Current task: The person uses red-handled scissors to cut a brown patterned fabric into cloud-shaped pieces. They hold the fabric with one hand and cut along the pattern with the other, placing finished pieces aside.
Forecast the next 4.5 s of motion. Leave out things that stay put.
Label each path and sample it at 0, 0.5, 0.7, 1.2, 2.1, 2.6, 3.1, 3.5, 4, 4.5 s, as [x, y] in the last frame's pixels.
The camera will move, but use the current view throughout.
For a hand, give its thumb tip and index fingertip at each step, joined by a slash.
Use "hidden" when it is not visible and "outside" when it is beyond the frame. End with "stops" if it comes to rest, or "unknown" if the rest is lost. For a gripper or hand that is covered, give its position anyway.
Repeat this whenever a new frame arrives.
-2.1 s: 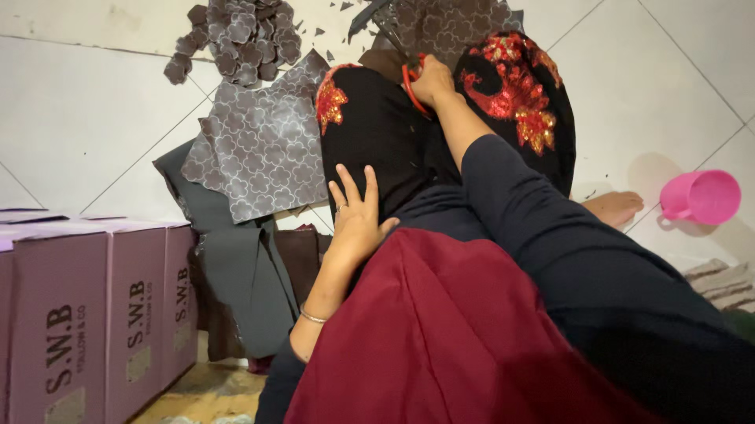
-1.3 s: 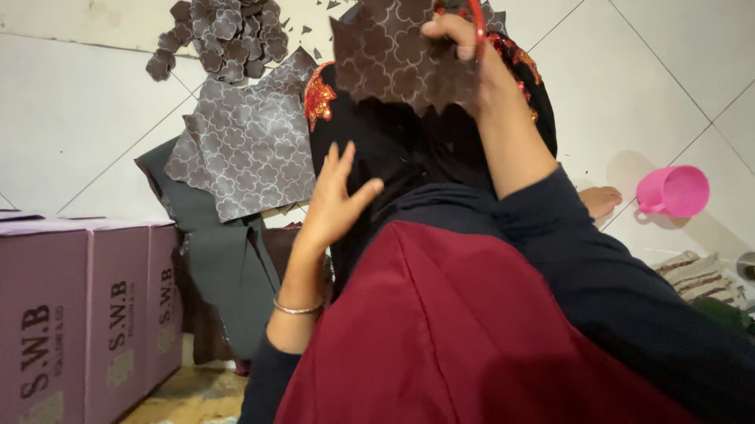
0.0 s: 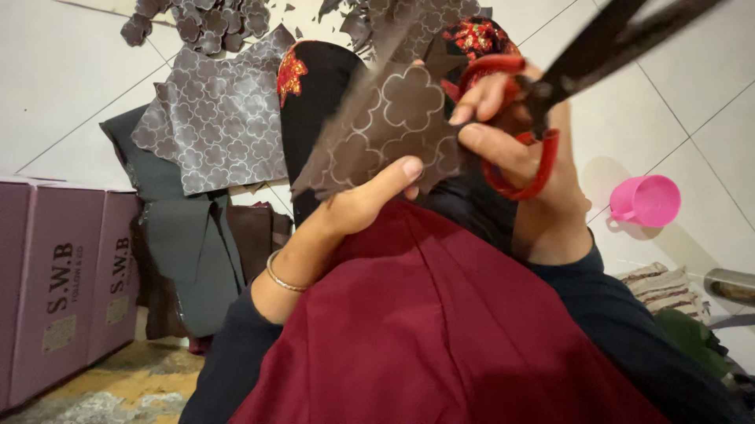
red-handled scissors: [540, 97] [529, 111] [490, 163] [462, 188] [462, 185] [458, 182] [457, 182] [455, 183] stops
brown flower-patterned fabric piece: [383, 118] [313, 88] [305, 88] [295, 100] [300, 103] [299, 105] [298, 104] [302, 102] [297, 118] [298, 119]
left hand: [417, 163]/[424, 148] [383, 124]/[396, 125] [386, 129]/[388, 114] [396, 138]/[397, 117] [407, 143]/[403, 119] [406, 148]/[403, 119] [400, 138]/[400, 119] [397, 137]/[394, 123] [407, 149]/[411, 123] [407, 150]/[406, 126]
right hand: [467, 137]/[492, 119] [492, 149]/[479, 118] [469, 195]/[466, 170] [442, 220]/[453, 201] [446, 219]/[470, 206] [439, 214]/[462, 203] [440, 216]/[466, 205] [435, 215]/[449, 198] [438, 217]/[452, 206] [441, 216]/[454, 207]

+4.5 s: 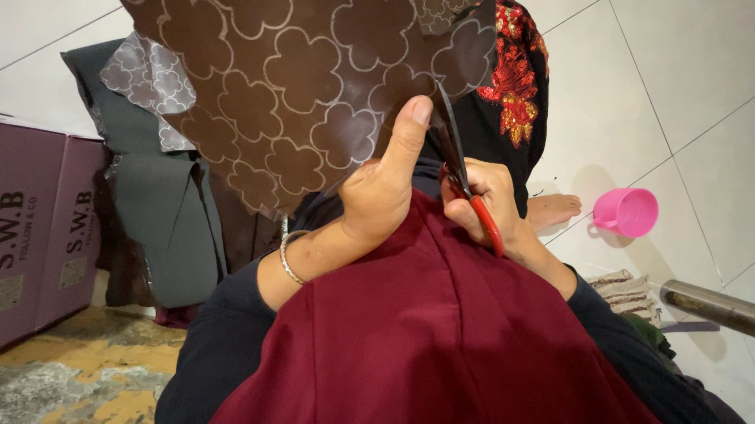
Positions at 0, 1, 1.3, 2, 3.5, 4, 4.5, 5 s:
brown flower-patterned fabric piece: [304, 85] [309, 77] [310, 75] [325, 70] [311, 68] [335, 64] [343, 56] [336, 45]
left hand: [417, 135]/[418, 109] [416, 135]/[418, 102] [421, 146]/[422, 108] [422, 136]/[422, 106] [411, 122]/[415, 94] [411, 112]/[419, 98] [414, 122]/[423, 99] [387, 98]/[387, 90]
right hand: [447, 209]/[455, 200] [454, 209]/[448, 203] [457, 211]/[457, 202] [471, 220]/[450, 203] [470, 219]/[464, 211] [491, 223]/[449, 197] [468, 223]/[464, 212] [475, 214]/[450, 201]

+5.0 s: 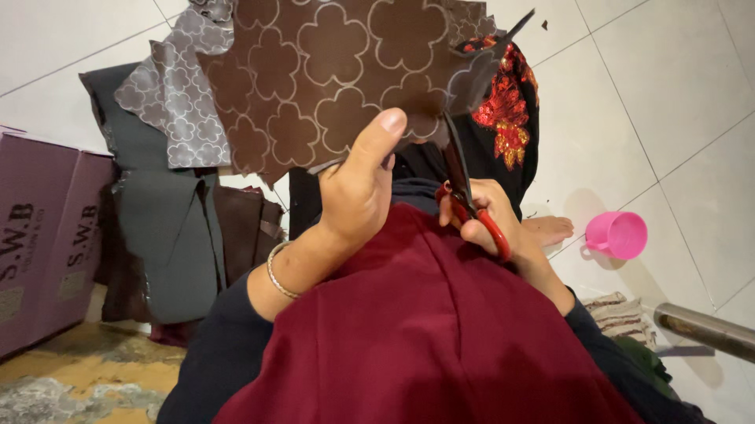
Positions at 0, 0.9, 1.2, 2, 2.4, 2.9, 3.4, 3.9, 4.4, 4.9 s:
red-handled scissors: [464, 200] [446, 188] [443, 188] [443, 187] [442, 186] [441, 183] [442, 181] [438, 178] [489, 181] [500, 191]
brown flower-patterned fabric piece: [342, 73] [296, 91] [297, 98] [298, 104] [299, 106] [301, 105] [306, 98] [286, 71] [327, 75] [341, 85]
left hand: [389, 122]/[389, 115] [413, 126]/[416, 117] [413, 126]/[419, 134] [412, 124]/[415, 126] [414, 127]/[415, 122] [410, 128]/[411, 110] [411, 124]/[414, 109] [368, 86]/[375, 82] [403, 119]/[394, 156] [418, 138]/[403, 164]
right hand: [472, 233]/[449, 220] [440, 216]/[430, 207] [444, 215]/[427, 212] [440, 213]/[429, 211] [442, 213]/[433, 212] [440, 211]/[437, 212] [437, 207]/[439, 209] [442, 226]/[426, 191] [486, 226]/[478, 193] [505, 236]/[490, 209]

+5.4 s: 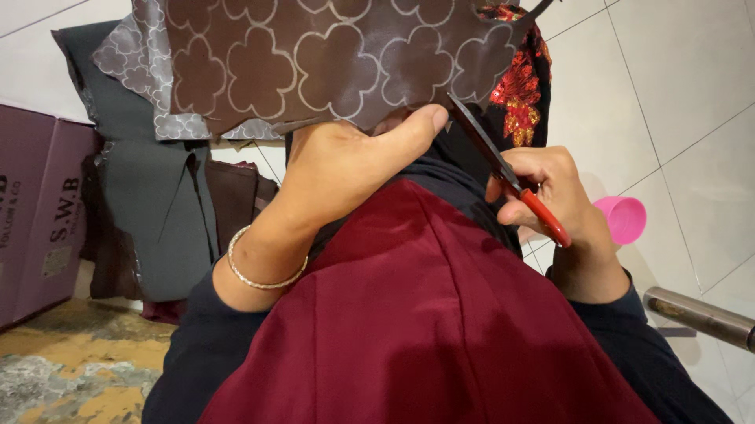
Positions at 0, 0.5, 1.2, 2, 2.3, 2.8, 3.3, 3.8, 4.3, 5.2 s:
red-handled scissors: [505, 177] [507, 186] [506, 191] [512, 203] [520, 212] [520, 214] [583, 145] [602, 73] [534, 128] [486, 197]
brown flower-patterned fabric piece: [336, 57] [337, 57] [350, 58] [356, 60] [369, 66] [370, 69] [362, 49] [343, 36] [366, 60] [374, 91]
left hand: [433, 120]/[428, 120] [433, 127]/[409, 159] [437, 137]/[431, 109] [443, 137]/[438, 104] [447, 150]/[442, 128] [445, 163]/[440, 148] [439, 131]/[437, 97] [348, 122]/[355, 98] [442, 95]/[447, 69] [466, 153]/[465, 168]
right hand: [505, 222]/[500, 197] [528, 231]/[500, 215] [527, 233]/[522, 221] [529, 238]/[522, 242] [568, 240]/[535, 248] [561, 252]/[540, 245] [548, 217]/[536, 128] [509, 91]/[534, 84] [463, 164]/[484, 140] [488, 238]/[457, 191]

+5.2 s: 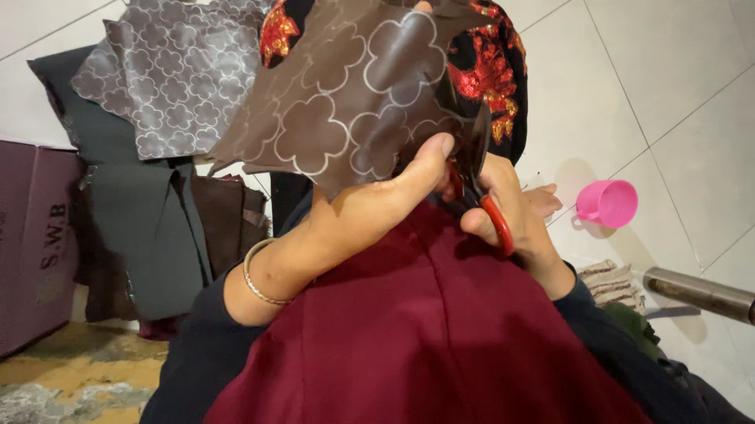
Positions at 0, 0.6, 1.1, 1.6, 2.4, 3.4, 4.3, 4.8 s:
red-handled scissors: [472, 188] [475, 193] [474, 190] [504, 142] [602, 146] [492, 192] [482, 194] [482, 194]
brown flower-patterned fabric piece: [348, 94] [346, 103] [346, 103] [340, 85] [525, 74] [424, 71] [438, 72] [442, 73]
left hand: [446, 147]/[447, 162] [449, 148]/[454, 176] [449, 148]/[455, 170] [433, 140]/[435, 134] [449, 125]/[420, 101] [421, 120]/[412, 53] [431, 128]/[428, 60] [436, 132]/[435, 64]
right hand: [474, 228]/[444, 186] [489, 234]/[464, 206] [490, 232]/[465, 206] [513, 186]/[474, 127] [509, 140]/[506, 127] [473, 226]/[478, 198] [472, 229]/[484, 214] [480, 226]/[484, 215]

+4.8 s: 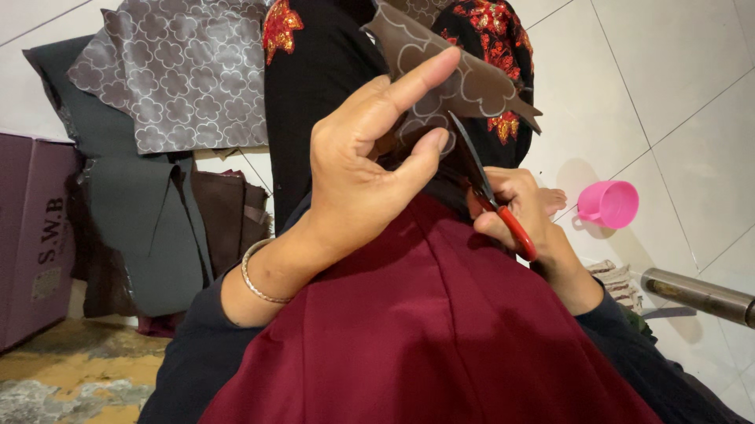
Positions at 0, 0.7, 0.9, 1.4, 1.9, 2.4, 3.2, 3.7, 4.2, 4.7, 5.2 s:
red-handled scissors: [486, 196] [492, 193] [493, 194] [505, 199] [501, 201] [532, 212] [526, 206] [523, 207] [475, 174] [481, 196] [482, 194]
brown flower-patterned fabric piece: [451, 73] [455, 81] [456, 82] [471, 115] [475, 117] [482, 139] [488, 145] [483, 160] [438, 57] [431, 45] [437, 41]
left hand: [442, 133]/[444, 64] [440, 138]/[449, 71] [439, 139]/[451, 69] [449, 164]/[471, 87] [450, 166]/[478, 89] [450, 178]/[488, 113] [448, 183]/[493, 120] [418, 180]/[482, 134] [444, 104]/[422, 51] [434, 123]/[450, 91] [438, 129]/[453, 87]
right hand: [484, 227]/[487, 216] [496, 230]/[493, 215] [497, 231]/[493, 217] [504, 235]/[495, 218] [505, 236]/[497, 223] [514, 237]/[507, 211] [506, 238]/[492, 202] [526, 239]/[475, 188] [459, 204]/[472, 197] [507, 223]/[475, 228] [502, 228]/[484, 222]

